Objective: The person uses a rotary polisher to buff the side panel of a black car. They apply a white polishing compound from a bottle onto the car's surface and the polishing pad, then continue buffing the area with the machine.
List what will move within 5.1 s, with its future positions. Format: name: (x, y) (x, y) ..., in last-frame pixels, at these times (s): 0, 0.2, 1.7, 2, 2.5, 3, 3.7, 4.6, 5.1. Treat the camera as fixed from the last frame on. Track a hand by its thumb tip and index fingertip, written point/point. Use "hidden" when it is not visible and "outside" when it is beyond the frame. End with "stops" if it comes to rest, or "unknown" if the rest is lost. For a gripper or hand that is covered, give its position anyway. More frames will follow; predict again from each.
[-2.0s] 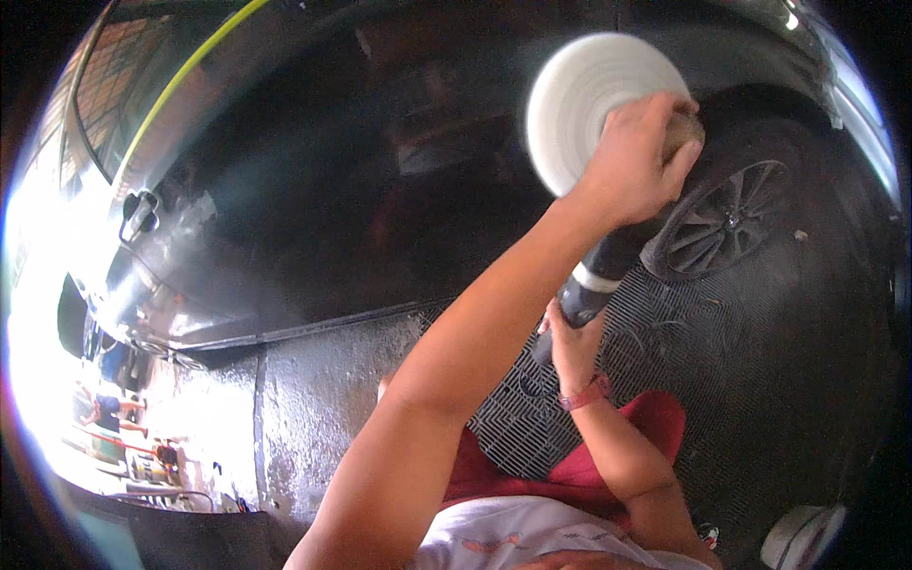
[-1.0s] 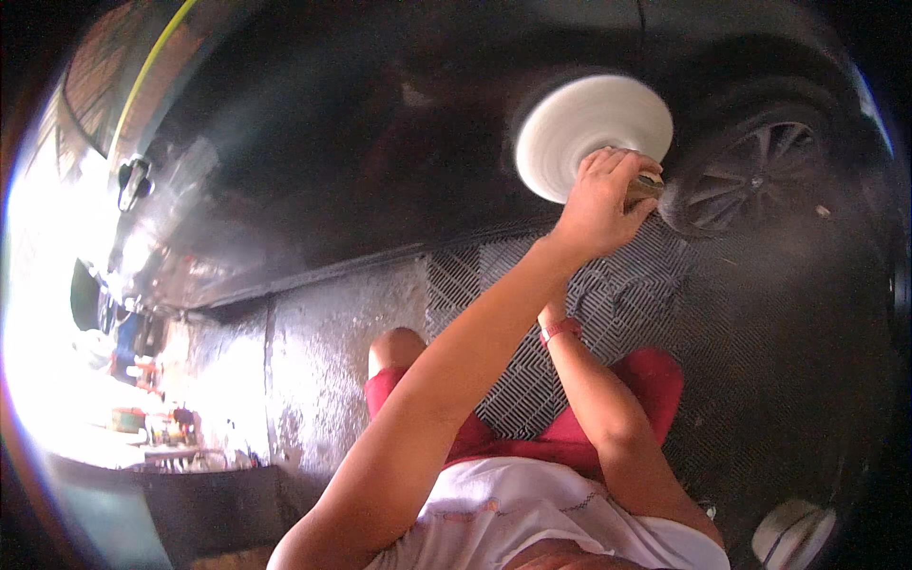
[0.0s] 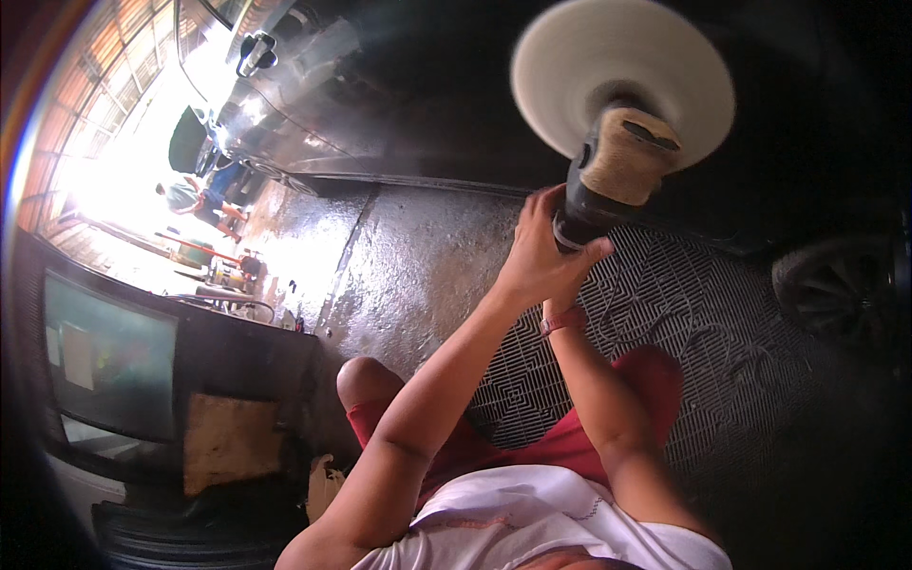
rotary polisher with white wool pad: (613, 171) (553, 158) (358, 218) (316, 251) (330, 251) (377, 234) (372, 239) (368, 240) (377, 245)
polish bottle with red cap: hidden hidden outside (641, 569) (656, 543) (560, 259) (286, 146) (260, 156) (291, 209)
left hand: (611, 244)/(554, 181) (574, 231)/(541, 182) (393, 231)/(398, 219) (334, 254)/(343, 240) (351, 258)/(354, 245) (392, 245)/(398, 234) (384, 240)/(396, 232) stops
right hand: (543, 239)/(557, 222) (519, 242)/(539, 224) outside outside/(650, 564) (680, 535)/(691, 549) (645, 261)/(689, 250) (298, 161)/(261, 138) (259, 157)/(214, 157) (284, 187)/(248, 182)

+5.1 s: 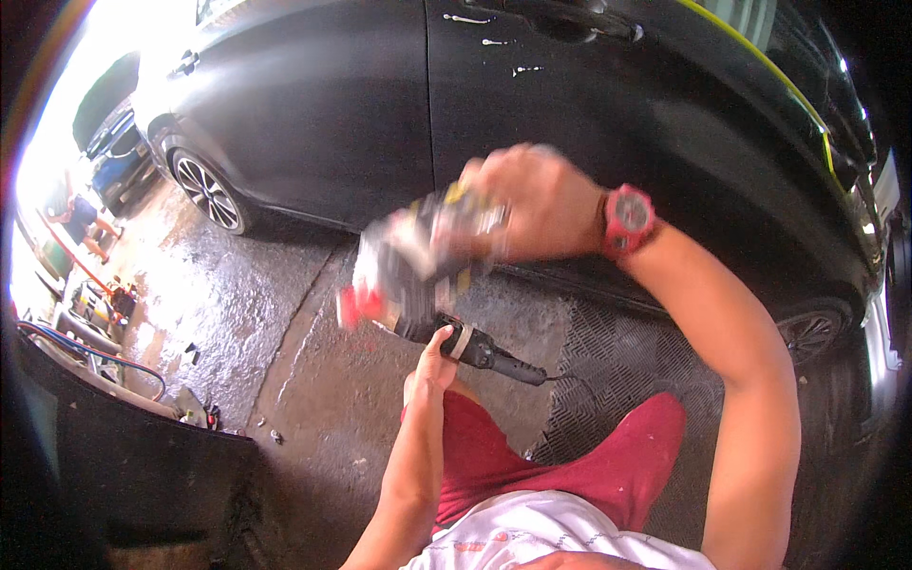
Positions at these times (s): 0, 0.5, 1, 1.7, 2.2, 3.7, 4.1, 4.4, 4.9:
rotary polisher with white wool pad: (425, 328) (423, 314) (424, 315) (433, 310) (431, 313) (386, 333) (383, 335) (377, 346) (375, 343)
polish bottle with red cap: (425, 249) (491, 138) (608, 165) (586, 269) (555, 195) (490, 341) (499, 305) (489, 268) (560, 293)
left hand: (447, 327)/(450, 319) (453, 328)/(457, 320) (456, 332)/(460, 325) (468, 320)/(471, 317) (462, 324)/(465, 318) (428, 341)/(422, 328) (427, 343)/(419, 329) (423, 358)/(408, 340) (416, 352)/(406, 337)
right hand: (483, 209)/(437, 156) (515, 197)/(501, 135) (627, 218)/(631, 158) (622, 268)/(624, 224) (570, 241)/(561, 194) (529, 337)/(501, 316) (528, 330)/(510, 289) (502, 307)/(490, 267) (570, 332)/(568, 294)

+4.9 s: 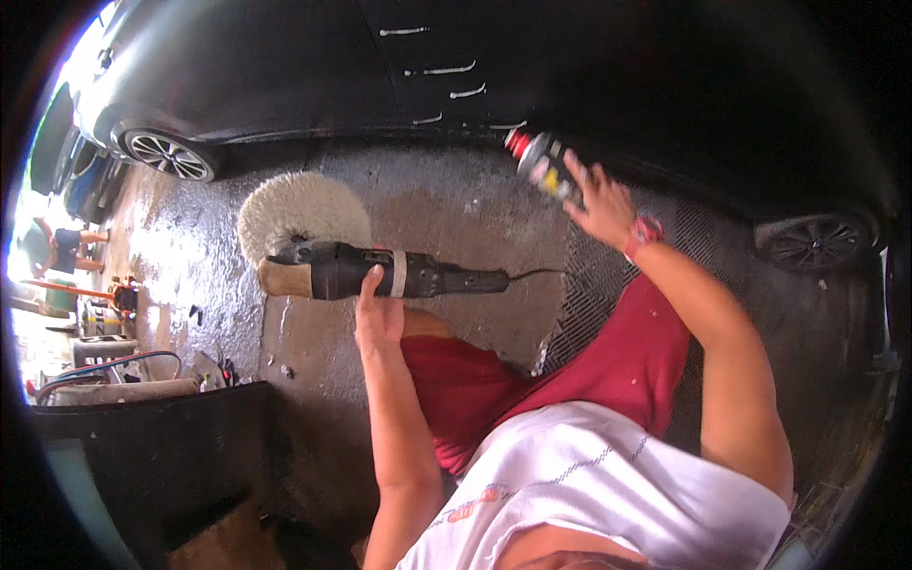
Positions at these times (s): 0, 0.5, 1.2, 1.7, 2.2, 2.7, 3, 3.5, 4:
rotary polisher with white wool pad: (331, 269) (341, 256) (352, 242) (353, 244) (360, 241) (365, 233) (365, 231) (363, 233) (371, 226)
polish bottle with red cap: (551, 170) (582, 236) (541, 230) (605, 91) (669, 143) (535, 127) (438, 164) (651, 55) outside
left hand: (376, 271)/(368, 252) (383, 264)/(378, 245) (392, 244)/(394, 232) (394, 246)/(394, 234) (399, 245)/(399, 236) (402, 236)/(407, 226) (403, 236)/(409, 226) (400, 238)/(403, 228) (412, 233)/(413, 225)
right hand: (569, 218)/(561, 171) (614, 268)/(603, 232) (591, 233)/(590, 190) (599, 157)/(618, 91) (670, 201)/(702, 142) (563, 189)/(571, 117) (503, 195)/(473, 137) (644, 115)/(683, 42) (666, 41)/outside

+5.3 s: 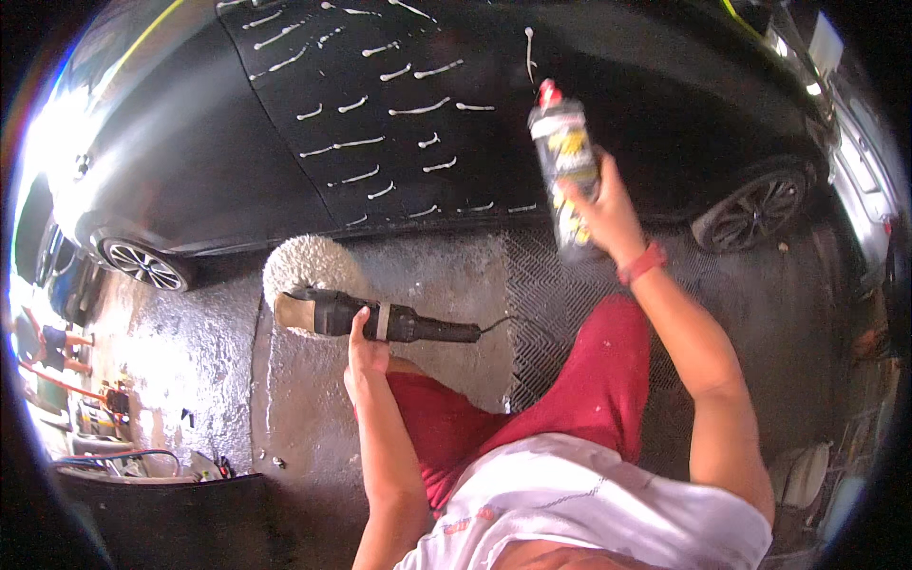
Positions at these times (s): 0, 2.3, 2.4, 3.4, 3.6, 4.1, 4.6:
rotary polisher with white wool pad: (332, 312) (339, 301) (337, 299) (347, 301) (343, 302) (334, 311) (322, 318)
polish bottle with red cap: (569, 174) (703, 102) (714, 103) (716, 218) (447, 148) (637, 158) (216, 334)
left hand: (360, 311)/(364, 306) (365, 301)/(373, 294) (364, 300)/(372, 293) (377, 299)/(382, 292) (374, 306)/(377, 301) (367, 311)/(371, 303) (357, 315)/(366, 310)
right hand: (561, 186)/(584, 145) (565, 110)/(601, 82) (555, 94)/(580, 72) (686, 208)/(709, 121) (482, 137)/(499, 121) (556, 154)/(619, 24) (373, 265)/(349, 197)

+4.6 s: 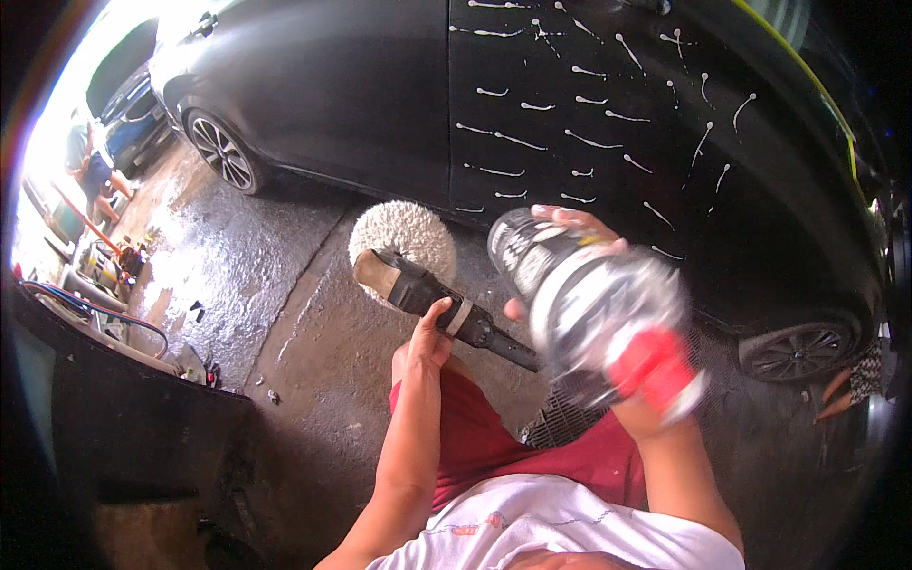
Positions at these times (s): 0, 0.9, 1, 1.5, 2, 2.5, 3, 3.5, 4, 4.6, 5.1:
rotary polisher with white wool pad: (409, 286) (415, 284) (419, 288) (414, 285) (419, 278) (420, 277) (432, 295) (528, 346) (636, 280) (717, 222) (679, 219)
polish bottle with red cap: (591, 302) (523, 89) (548, 84) (778, 322) (697, 330) (773, 500) (680, 537) stops
left hand: (445, 301)/(452, 299) (445, 297)/(453, 292) (448, 300)/(456, 294) (438, 298)/(448, 293) (442, 285)/(455, 280) (440, 283)/(455, 281) (453, 307)/(464, 296) (567, 394)/(547, 338) (645, 346)/(632, 298) (272, 61)/(249, 59) (260, 47)/(240, 49)
right hand: (552, 276)/(545, 204) (510, 112)/(561, 71) (529, 154)/(603, 86) (717, 277)/(756, 261) (631, 341)/(670, 318) (733, 490)/(738, 504) (645, 522)/(638, 544) (663, 402)/(681, 381) (585, 358)/(609, 345) (608, 273)/(630, 261) (584, 277)/(605, 266)

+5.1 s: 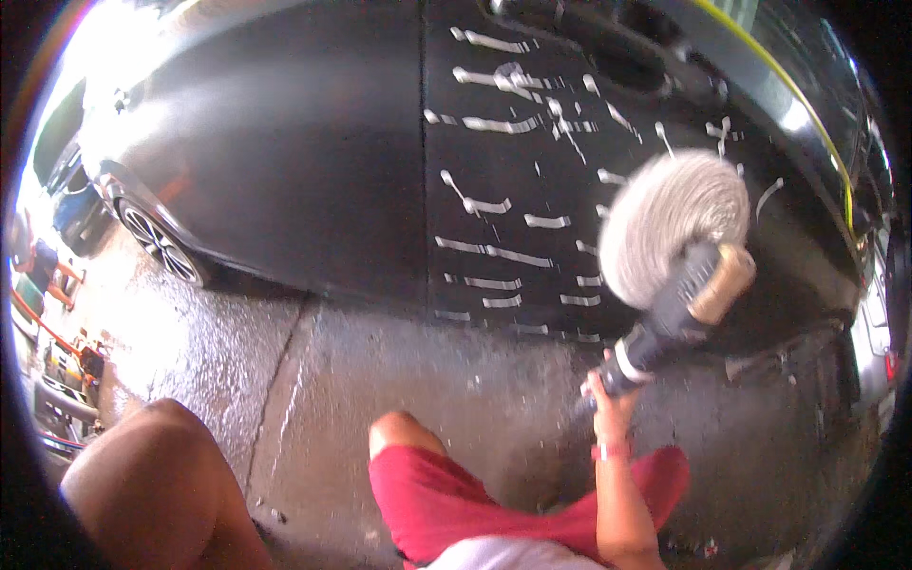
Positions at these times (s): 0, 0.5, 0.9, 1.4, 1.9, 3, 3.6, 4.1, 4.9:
rotary polisher with white wool pad: (684, 296) (386, 237) (655, 287) (718, 269) (568, 234) (673, 235) (492, 196) (388, 144) (497, 190)
left hand: (142, 156)/(123, 156) (435, 287)/(415, 269) (680, 352)/(643, 303) (734, 334)/(702, 286) (632, 298)/(616, 292) (714, 310)/(678, 280) (563, 263)/(543, 255) (466, 190)/(450, 186) (557, 271)/(542, 259)
right hand: (590, 375)/(608, 356) (433, 364)/(459, 328) (569, 384)/(585, 361) (630, 367)/(642, 344) (569, 388)/(599, 331) (639, 375)/(671, 334) (526, 379)/(565, 310) (473, 318)/(502, 253) (500, 372)/(536, 317)

